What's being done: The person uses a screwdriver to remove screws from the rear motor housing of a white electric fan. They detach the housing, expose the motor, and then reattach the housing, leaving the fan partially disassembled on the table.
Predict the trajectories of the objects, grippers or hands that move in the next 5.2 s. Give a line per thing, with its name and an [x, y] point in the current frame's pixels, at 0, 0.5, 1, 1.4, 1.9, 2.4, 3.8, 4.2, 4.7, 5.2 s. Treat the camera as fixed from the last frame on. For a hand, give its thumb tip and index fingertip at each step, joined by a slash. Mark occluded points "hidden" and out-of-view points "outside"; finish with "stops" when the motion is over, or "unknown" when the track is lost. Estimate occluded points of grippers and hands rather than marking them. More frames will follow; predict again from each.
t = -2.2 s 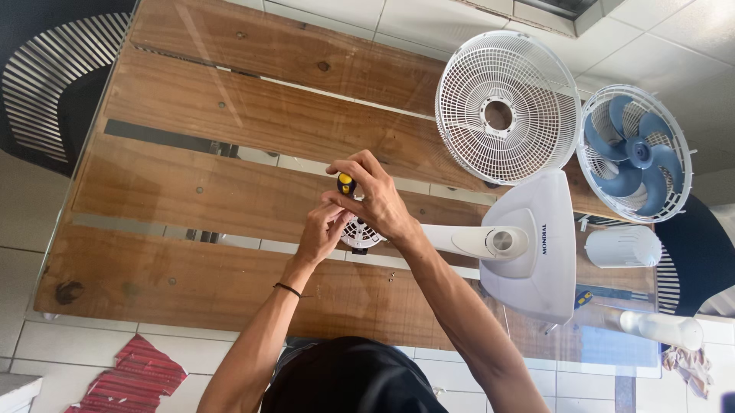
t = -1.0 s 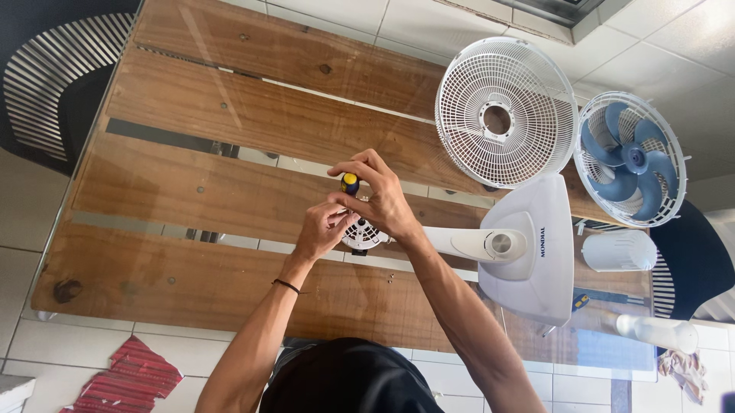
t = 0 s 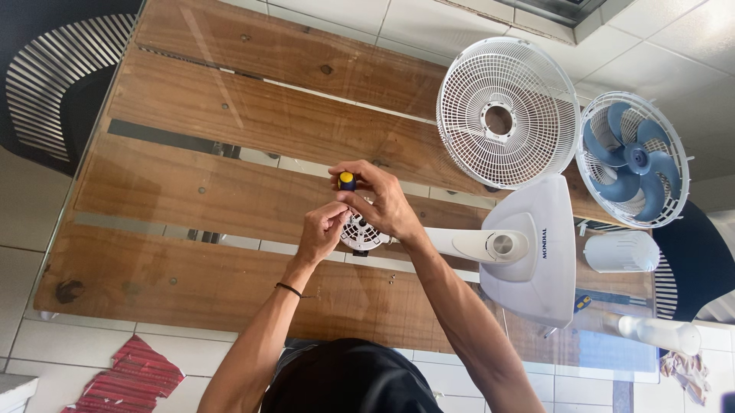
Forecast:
left hand: [348, 212]/[352, 214] [353, 213]/[358, 208] [352, 212]/[356, 210] [352, 212]/[355, 213] [354, 214]/[358, 212] [350, 214]/[357, 212] [351, 219]/[354, 218] [351, 216]/[356, 216] [350, 216]/[354, 217] [367, 239]/[351, 204]
right hand: [334, 196]/[331, 168] [353, 194]/[340, 170] [345, 195]/[335, 172] [340, 193]/[333, 170] [345, 199]/[334, 172] [352, 195]/[342, 163] [345, 199]/[330, 173] [346, 199]/[339, 165] stops

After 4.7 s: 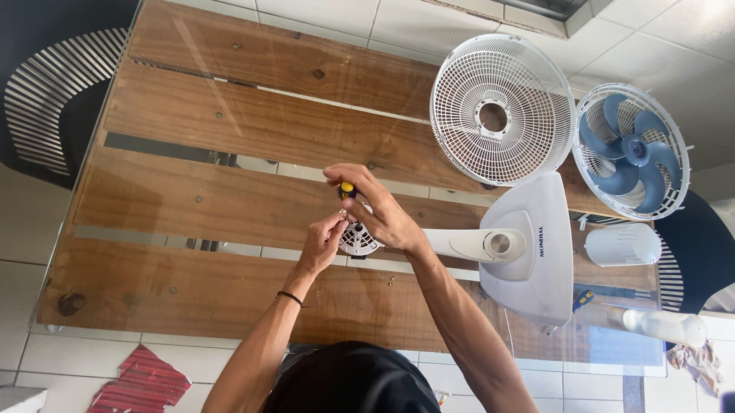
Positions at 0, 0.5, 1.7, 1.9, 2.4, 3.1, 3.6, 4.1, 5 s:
screwdriver with dark blue and yellow handle: [347, 193] [343, 197] [344, 201] [341, 205] [357, 195] [404, 286] [399, 281] [398, 281] [387, 244]
left hand: [347, 220]/[352, 221] [364, 242]/[347, 208] [361, 239]/[347, 219] [358, 239]/[346, 221] [365, 239]/[347, 207] [353, 238]/[348, 229] [347, 246]/[345, 244] [346, 247]/[346, 241] [361, 244]/[362, 230]
right hand: [343, 203]/[332, 177] [343, 207]/[324, 177] [344, 210]/[338, 183] [341, 214]/[338, 187] [351, 199]/[351, 174] [394, 280]/[392, 274] [385, 276]/[389, 274] [387, 282]/[389, 274] [363, 238]/[365, 236]

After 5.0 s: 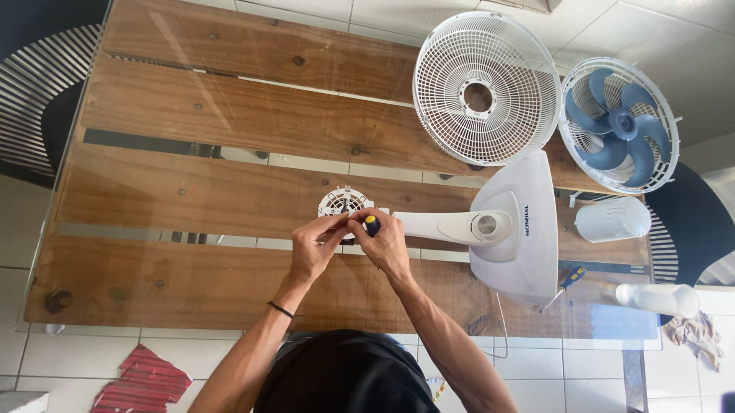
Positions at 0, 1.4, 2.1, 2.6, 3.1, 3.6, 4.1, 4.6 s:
screwdriver with dark blue and yellow handle: [373, 227] [365, 223] [363, 222] [362, 222] [357, 226] [360, 221] stops

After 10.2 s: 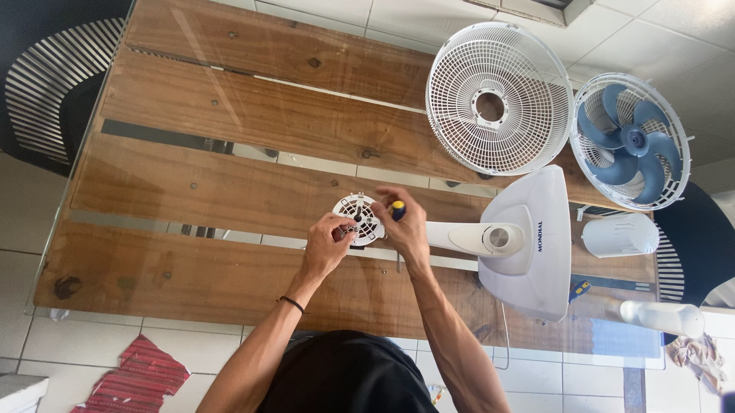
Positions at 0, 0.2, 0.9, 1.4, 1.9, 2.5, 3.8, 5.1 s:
screwdriver with dark blue and yellow handle: [397, 212] [428, 214] [411, 207] [406, 199] [391, 193] [372, 198] [360, 200] [358, 207]
left hand: [355, 234]/[355, 225] [355, 233]/[355, 221] [356, 231]/[360, 223] [358, 232]/[360, 221] [358, 233]/[358, 221] [358, 233]/[358, 223] [358, 216]/[361, 213] [355, 224]/[355, 226]
right hand: [372, 206]/[379, 194] [440, 192]/[436, 184] [435, 185]/[430, 189] [427, 183]/[420, 174] [377, 192]/[391, 160] [370, 202]/[366, 173] [365, 207]/[352, 182] [346, 218]/[358, 189]

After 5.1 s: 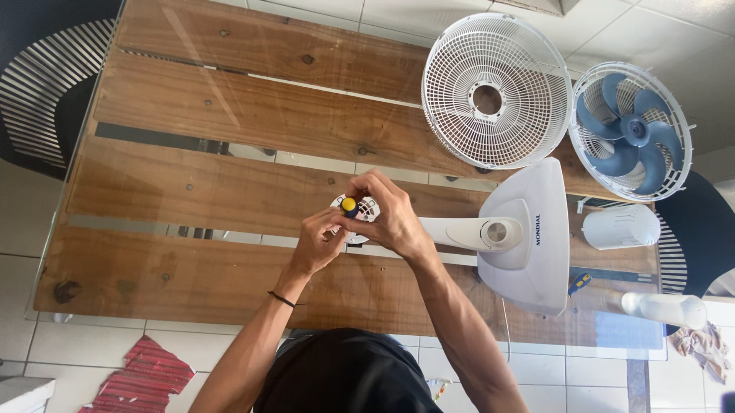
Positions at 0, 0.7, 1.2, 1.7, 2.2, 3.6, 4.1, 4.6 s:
left hand: [349, 225]/[349, 226] [353, 221]/[354, 216] [350, 218]/[354, 218] [352, 226]/[351, 221] [350, 219]/[353, 216] [348, 222]/[356, 217] [363, 244]/[353, 220] [365, 249]/[347, 206]
right hand: [338, 220]/[349, 191] [347, 214]/[349, 186] [352, 206]/[340, 184] [337, 216]/[345, 185] [353, 206]/[339, 184] [346, 217]/[337, 188] [339, 225]/[331, 189] [351, 218]/[343, 193]

